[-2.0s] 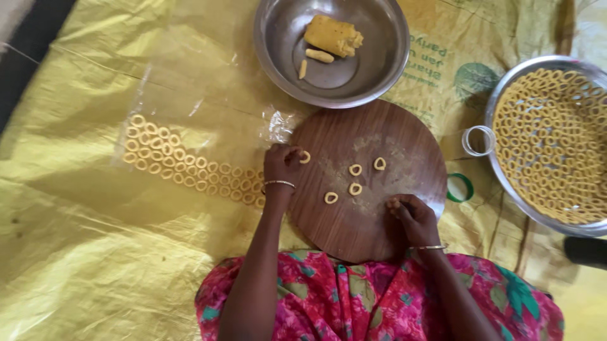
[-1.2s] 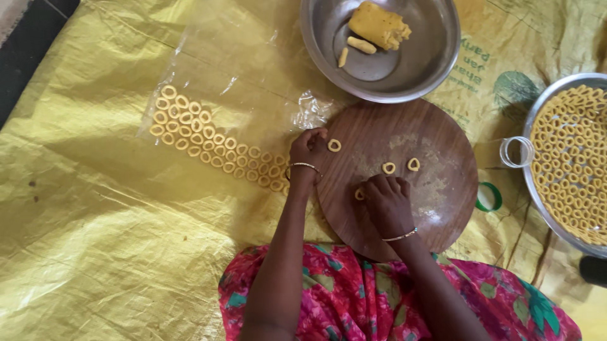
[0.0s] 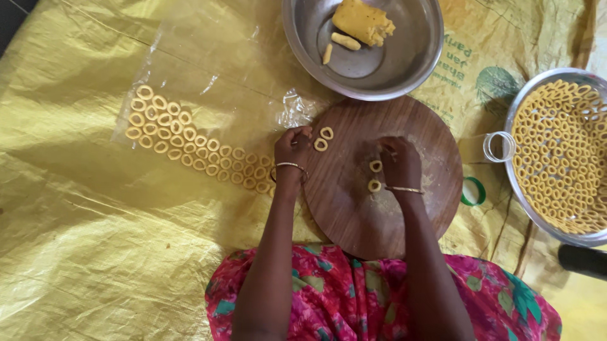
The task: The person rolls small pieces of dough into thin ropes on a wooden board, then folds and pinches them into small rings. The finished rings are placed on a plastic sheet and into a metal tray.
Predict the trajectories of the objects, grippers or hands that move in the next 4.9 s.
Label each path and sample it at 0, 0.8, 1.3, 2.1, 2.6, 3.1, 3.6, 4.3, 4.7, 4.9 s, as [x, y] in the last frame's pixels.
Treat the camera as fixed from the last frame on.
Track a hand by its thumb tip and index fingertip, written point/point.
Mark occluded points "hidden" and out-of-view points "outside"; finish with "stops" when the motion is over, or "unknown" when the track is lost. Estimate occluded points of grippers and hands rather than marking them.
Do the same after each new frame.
small dough ring: [376, 166] [341, 120] stops
triangular dough ring: [404, 165] [404, 165] [404, 165] [404, 160] [352, 107] stops
round dough ring: [374, 186] [374, 186] [374, 186] [374, 186] [374, 186] [374, 186] [380, 138] [368, 109] stops
small yellow dough roll: [345, 41] [345, 41] [345, 41] [345, 41] [345, 41] [345, 41] [345, 41] [345, 41] [345, 41] [341, 29]
right hand: [382, 150]/[380, 140] [351, 123]/[351, 114] [355, 131]/[350, 119] [406, 160]/[410, 153] [363, 111]/[369, 106] [387, 158]/[386, 152] [385, 137]/[389, 133] [410, 96]/[413, 88] [329, 57]/[329, 48] [346, 45]/[345, 25]

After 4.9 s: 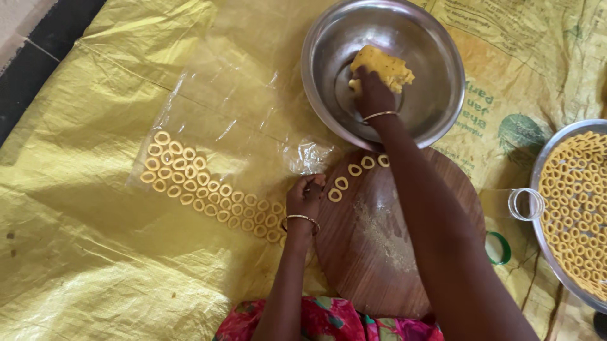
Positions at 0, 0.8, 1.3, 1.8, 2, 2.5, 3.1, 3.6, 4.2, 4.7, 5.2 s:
small yellow dough roll: [357, 85] [403, 141] [443, 189] [435, 228] [432, 239] [426, 245] [419, 251] [426, 260] [435, 270] [439, 274] [444, 279]
left hand: [320, 179]/[322, 176] [319, 179]/[323, 177] [315, 178]/[314, 175] [367, 256]/[360, 217] [366, 264]/[353, 213] [366, 278]/[351, 220] stops
right hand: [359, 91]/[358, 73] [355, 100]/[352, 81] [442, 194]/[448, 180] [409, 242]/[415, 224] [394, 252]/[411, 228] [395, 165]/[414, 143] [398, 237]/[414, 209] [377, 237]/[387, 208] [425, 269]/[433, 249] [394, 179]/[415, 155] [388, 295]/[405, 264]

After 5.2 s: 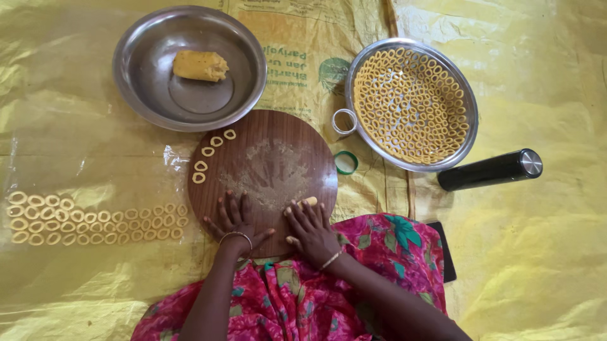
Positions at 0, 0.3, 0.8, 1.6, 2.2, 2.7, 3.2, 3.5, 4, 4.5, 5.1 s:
small yellow dough roll: [307, 202] [303, 199] [295, 195] hidden hidden [293, 192] [288, 193] [290, 194] [294, 195] [287, 174] [293, 191]
right hand: [286, 236]/[287, 206] [249, 154]/[251, 127] [273, 219]/[266, 204] [257, 131]/[265, 107] [261, 181]/[261, 152] [267, 217]/[262, 195] [293, 202]/[292, 182] [252, 153]/[259, 123] [283, 227]/[278, 200] [249, 188]/[244, 161] [299, 203]/[293, 184]

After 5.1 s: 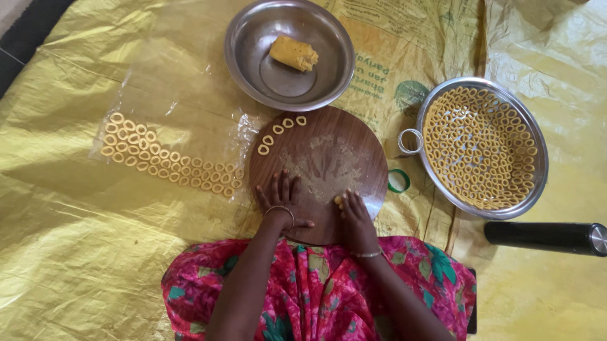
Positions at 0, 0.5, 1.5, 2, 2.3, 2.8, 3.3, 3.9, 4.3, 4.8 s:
small yellow dough roll: [340, 200] [336, 198] [327, 195] [326, 195] [331, 198] [340, 203] [335, 195] [330, 187] [334, 163] [335, 176]
left hand: [314, 226]/[296, 174] [327, 208]/[318, 182] [393, 244]/[396, 193] [357, 220]/[358, 181] [279, 189]/[261, 171] [268, 183]/[258, 171] [268, 180]/[258, 169] [271, 176]/[263, 167] [275, 180]/[268, 171] [277, 180]/[268, 169]
right hand: [343, 213]/[344, 194] [319, 218]/[326, 188] [323, 209]/[328, 187] [321, 212]/[327, 191] [320, 181]/[325, 156] [316, 223]/[325, 196] [315, 147]/[329, 123] [320, 207]/[334, 181] [326, 155]/[339, 131] [335, 180]/[342, 155]

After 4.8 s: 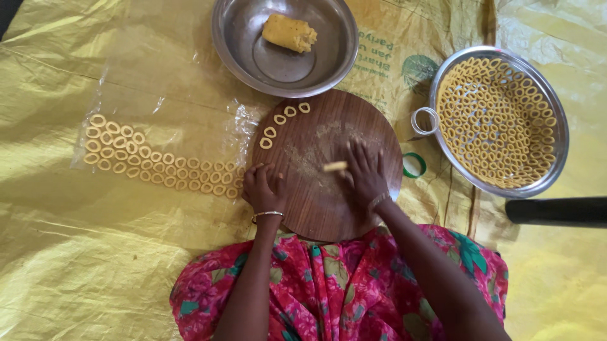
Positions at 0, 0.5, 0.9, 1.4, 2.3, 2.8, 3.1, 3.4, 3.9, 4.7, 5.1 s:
small yellow dough roll: [341, 166] [342, 175] [348, 169] [342, 180] [340, 181] [335, 148] [336, 184] [335, 178] [333, 164] [334, 185] [342, 183]
left hand: [282, 175]/[271, 165] [283, 175]/[274, 165] [284, 174]/[275, 165] [280, 174]/[276, 168] [280, 172]/[278, 169] [275, 170]/[275, 168] [264, 169]/[268, 167] [265, 166]/[268, 167] [267, 166]/[268, 166] [324, 202]/[331, 182] [324, 197]/[325, 184]
right hand: [341, 171]/[347, 143] [346, 193]/[352, 166] [331, 181]/[338, 152] [322, 202]/[329, 173] [323, 212]/[322, 183] [301, 140]/[310, 114] [310, 212]/[306, 184] [332, 197]/[335, 169] [327, 160]/[335, 133] [344, 194]/[343, 182] [353, 186]/[353, 175]

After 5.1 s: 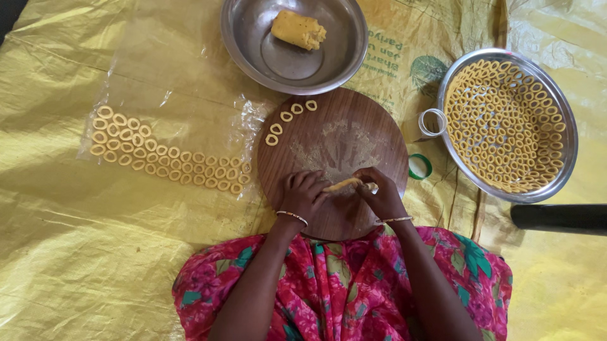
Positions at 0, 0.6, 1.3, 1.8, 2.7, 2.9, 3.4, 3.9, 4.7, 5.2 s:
small yellow dough roll: [345, 183] [332, 178] [338, 193] [357, 182] [350, 171] [349, 167] [345, 165] [344, 166] [338, 187] [337, 181]
short dough rope: hidden [379, 147] [354, 125] stops
left hand: [327, 197]/[328, 183] [324, 192]/[324, 173] [317, 184]/[318, 172] [305, 178]/[305, 173] [303, 178]/[303, 173] [303, 178]/[303, 173] [302, 175]/[301, 173] [294, 171]/[296, 168] [276, 164]/[278, 159] [274, 163]/[278, 157]
right hand: [356, 187]/[357, 175] [387, 143]/[391, 133] [353, 188]/[348, 172] [357, 205]/[370, 178] [336, 180]/[349, 153] [328, 175]/[342, 147] [319, 173]/[332, 146] [311, 173]/[324, 144] [300, 216]/[306, 185] [301, 208]/[304, 179]

